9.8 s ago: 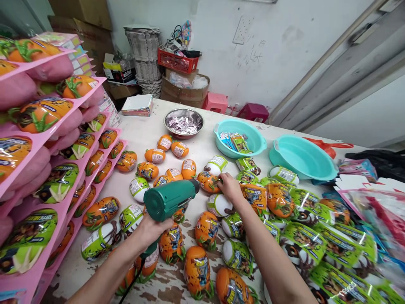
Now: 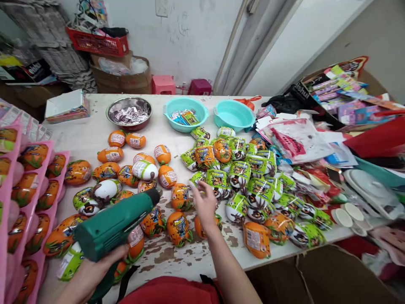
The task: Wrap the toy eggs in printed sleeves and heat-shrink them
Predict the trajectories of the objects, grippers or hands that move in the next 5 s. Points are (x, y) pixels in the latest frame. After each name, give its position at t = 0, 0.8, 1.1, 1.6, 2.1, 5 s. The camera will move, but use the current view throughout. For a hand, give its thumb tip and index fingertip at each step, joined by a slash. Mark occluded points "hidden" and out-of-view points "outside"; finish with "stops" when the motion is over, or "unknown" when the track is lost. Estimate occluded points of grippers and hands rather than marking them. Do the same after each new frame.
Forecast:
green heat gun: (115, 224) (188, 194) (186, 198) (173, 225) hidden (159, 227)
white toy egg with green sleeve: (217, 183) (221, 182) (225, 183) (227, 191) (203, 192) hidden
left hand: (126, 243)/(125, 239) (195, 213)/(193, 212) (198, 215)/(193, 213) (181, 252)/(176, 240) unknown
right hand: (194, 186)/(197, 181) (227, 192)/(227, 185) (234, 189)/(231, 183) (228, 203)/(228, 200) (223, 199)/(218, 192) (219, 193)/(213, 192)

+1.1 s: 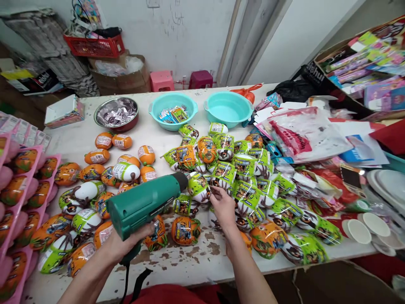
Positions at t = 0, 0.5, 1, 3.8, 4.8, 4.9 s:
green heat gun: (143, 205) (126, 234) hidden (109, 235) (57, 228) (54, 230)
white toy egg with green sleeve: (199, 187) (196, 197) (167, 198) hidden hidden hidden
white toy egg with green sleeve: hidden hidden hidden (179, 197) (153, 181) (152, 180)
left hand: (149, 225)/(151, 221) (125, 263)/(130, 248) unknown
right hand: (210, 194)/(210, 187) (199, 210)/(201, 206) (190, 206)/(187, 198) (187, 199)/(182, 198) (158, 189)/(161, 183) (158, 189)/(160, 183)

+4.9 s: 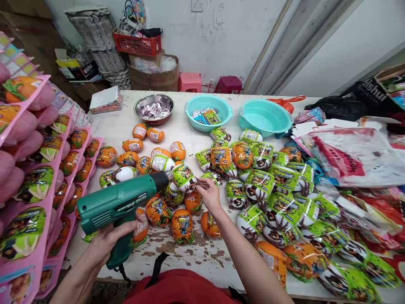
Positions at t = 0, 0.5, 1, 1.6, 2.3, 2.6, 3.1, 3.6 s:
green heat gun: (118, 204) (136, 195) (141, 185) (194, 168) (174, 185) (166, 192) (162, 197) (149, 194)
white toy egg with green sleeve: (184, 177) (187, 173) (190, 164) (194, 161) stops
orange toy egg: (221, 158) (221, 158) (221, 158) (224, 157) (220, 166) (217, 168) (216, 172) (208, 189)
left hand: (138, 220)/(137, 222) (147, 212)/(145, 212) (152, 200)/(149, 205) (196, 184)/(194, 185) (181, 200)/(179, 201) (172, 208)/(171, 207) (167, 215)/(165, 212) (156, 216)/(153, 222)
right hand: (197, 185)/(198, 180) (201, 178)/(199, 172) (194, 170)/(196, 168) (227, 172)/(231, 163) (229, 175)/(231, 172) (222, 179)/(225, 179) (222, 183)/(222, 182) (220, 189)/(219, 183)

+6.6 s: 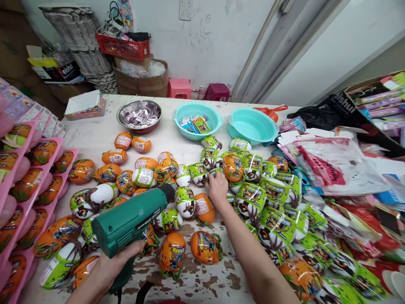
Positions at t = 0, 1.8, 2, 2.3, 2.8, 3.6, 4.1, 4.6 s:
green heat gun: hidden hidden (136, 232) (125, 209) (136, 213) (149, 232) (142, 232) (136, 232)
white toy egg with green sleeve: (215, 177) (209, 188) (202, 200) (199, 208) (183, 208) stops
orange toy egg: (232, 167) (232, 167) (232, 167) (232, 167) (232, 167) (212, 186) (209, 182) (204, 190)
right hand: (210, 181)/(210, 177) (215, 199)/(217, 197) (219, 198)/(217, 195) (216, 202)/(215, 198) (238, 178)/(244, 171) (223, 193)/(224, 190) (215, 195)/(215, 193) (220, 190)/(218, 183)

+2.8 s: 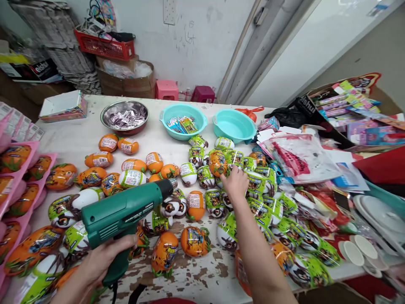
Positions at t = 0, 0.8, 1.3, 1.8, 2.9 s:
green heat gun: (123, 214) (136, 230) (129, 231) (123, 232) (90, 218)
orange toy egg: (218, 163) (198, 183) (195, 179) (191, 186) (174, 178)
left hand: (138, 233)/(135, 234) (140, 256)/(139, 256) unknown
right hand: (221, 174)/(227, 167) (207, 188)/(209, 185) (200, 190)/(201, 189) (204, 185)/(203, 179) (184, 178)/(186, 174)

